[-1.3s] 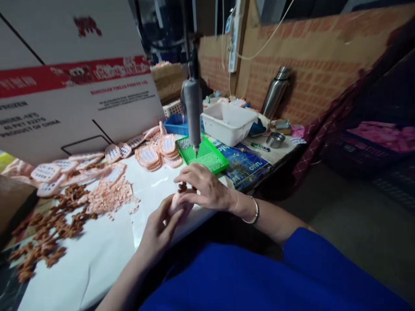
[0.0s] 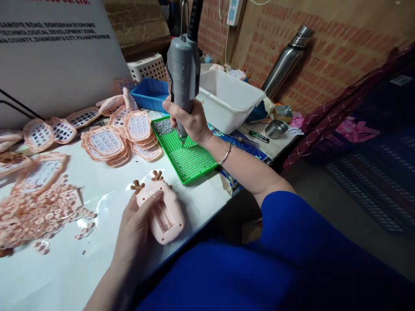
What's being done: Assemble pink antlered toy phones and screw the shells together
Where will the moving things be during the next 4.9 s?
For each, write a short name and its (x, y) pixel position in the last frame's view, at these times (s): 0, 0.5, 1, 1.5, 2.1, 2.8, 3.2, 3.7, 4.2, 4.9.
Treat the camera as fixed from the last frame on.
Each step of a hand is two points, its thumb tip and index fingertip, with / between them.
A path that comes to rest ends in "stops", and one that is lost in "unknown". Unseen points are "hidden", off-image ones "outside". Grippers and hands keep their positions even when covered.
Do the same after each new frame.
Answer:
pink antlered toy phone: (161, 211) (162, 210) (162, 213) (163, 216) (169, 213) (168, 209) (168, 211) (167, 211) (169, 216) (170, 238)
gray electric screwdriver: (183, 82) (187, 51) (149, 79) (128, 101) (192, 78) (188, 86) hidden (99, 117) (126, 139) (185, 86)
left hand: (165, 189)/(158, 186) (162, 191)/(156, 187) (163, 190)/(157, 184) (165, 192)/(159, 189) (168, 201)/(164, 190) (169, 201)/(167, 189) (170, 202)/(166, 188) (167, 202)/(164, 186) (170, 203)/(168, 193) (174, 244)/(177, 226)
right hand: (153, 90)/(166, 105) (144, 74)/(157, 88) (67, 139)/(105, 137) (73, 182)/(125, 174) (158, 82)/(169, 96) (159, 92)/(169, 98) unknown

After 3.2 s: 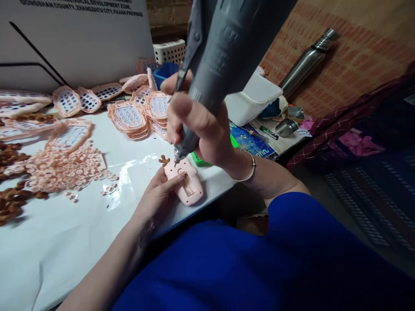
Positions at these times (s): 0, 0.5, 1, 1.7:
pink antlered toy phone: (185, 181) (184, 182) (186, 186) (186, 203)
gray electric screwdriver: (220, 60) (189, 66) (184, 97) (220, 67)
left hand: (189, 172)/(183, 163) (187, 172)/(181, 161) (189, 173)/(184, 167) (192, 206)/(191, 196)
right hand: (164, 87)/(170, 100) (135, 121)/(174, 143) (126, 154)/(165, 155) (195, 70)/(195, 83)

